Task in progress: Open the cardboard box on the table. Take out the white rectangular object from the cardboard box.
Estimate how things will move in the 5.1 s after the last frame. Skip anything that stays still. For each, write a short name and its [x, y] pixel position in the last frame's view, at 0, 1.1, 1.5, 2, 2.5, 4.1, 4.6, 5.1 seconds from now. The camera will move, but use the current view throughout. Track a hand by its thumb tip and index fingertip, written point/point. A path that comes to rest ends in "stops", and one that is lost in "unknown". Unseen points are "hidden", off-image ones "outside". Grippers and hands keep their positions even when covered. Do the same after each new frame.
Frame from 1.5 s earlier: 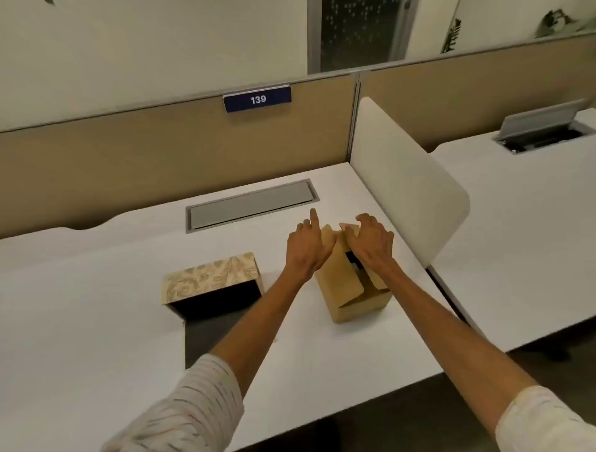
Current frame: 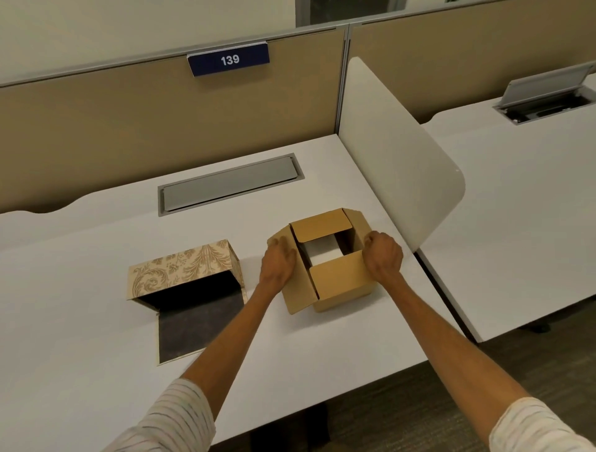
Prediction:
white stack of tissues: [324, 252] [324, 252] [324, 252] [324, 252] [324, 252] [332, 257] [338, 245] [288, 237]
left hand: [293, 249]/[288, 245] [297, 207]/[285, 203] [289, 210]/[295, 207] [290, 223]/[294, 225] [288, 226]/[297, 218] [313, 259]/[338, 242] [321, 250]/[338, 222] [287, 253]/[294, 204]
right hand: [376, 243]/[371, 246] [342, 248]/[346, 257] [360, 271]/[356, 273] [350, 301]/[343, 291] [351, 303]/[344, 289] unknown

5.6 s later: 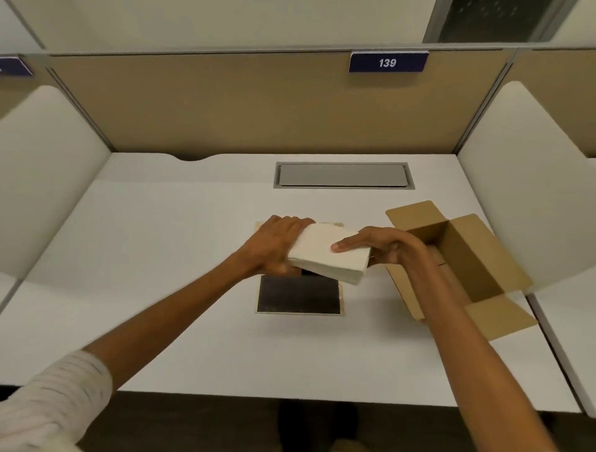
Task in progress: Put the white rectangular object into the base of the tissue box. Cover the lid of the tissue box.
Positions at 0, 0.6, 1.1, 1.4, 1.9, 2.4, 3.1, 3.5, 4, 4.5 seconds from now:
white stack of tissues: [323, 251] [298, 274] [292, 274] [293, 273] [292, 272] [292, 273] [290, 270] [289, 269] [278, 274] [278, 274]
floral patterned tissue box: [298, 261] [298, 261] [298, 261] [298, 261] [298, 261] [298, 261] [298, 261] [298, 261] [297, 241] [296, 240]
left hand: [308, 271]/[312, 222] [281, 296]/[283, 259] [280, 294]/[258, 269] [266, 276]/[259, 271] [261, 274]/[256, 268] [280, 296]/[278, 272] [269, 298]/[268, 266] [282, 293]/[275, 271] [276, 245]/[269, 230] [284, 240]/[262, 219]
right hand: [332, 246]/[339, 244] [317, 269]/[322, 272] [322, 268]/[325, 271] [326, 266]/[330, 270] [326, 267]/[338, 270] [319, 300]/[325, 273] [323, 290]/[326, 265] [307, 298]/[315, 267] [318, 249]/[327, 236] [301, 245]/[327, 222]

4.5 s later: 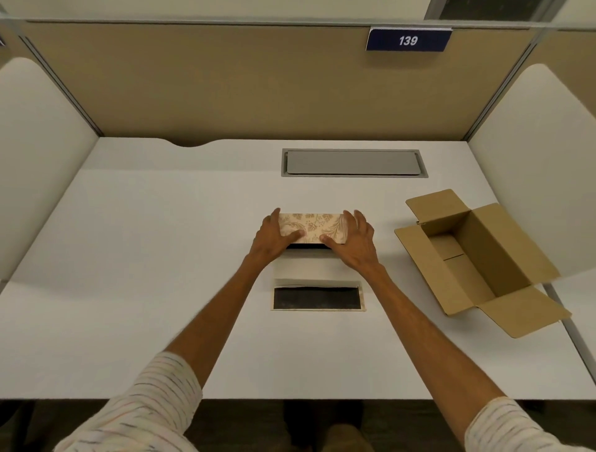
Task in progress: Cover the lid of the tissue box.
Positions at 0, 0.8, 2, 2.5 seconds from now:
floral patterned tissue box: [314, 232] [317, 257] [316, 275] [317, 272]
left hand: [303, 233]/[277, 210] [299, 263]/[278, 238] [291, 305]/[279, 276] [292, 300]/[279, 276]
right hand: [322, 237]/[347, 213] [322, 271]/[352, 238] [331, 305]/[349, 277] [332, 300]/[351, 272]

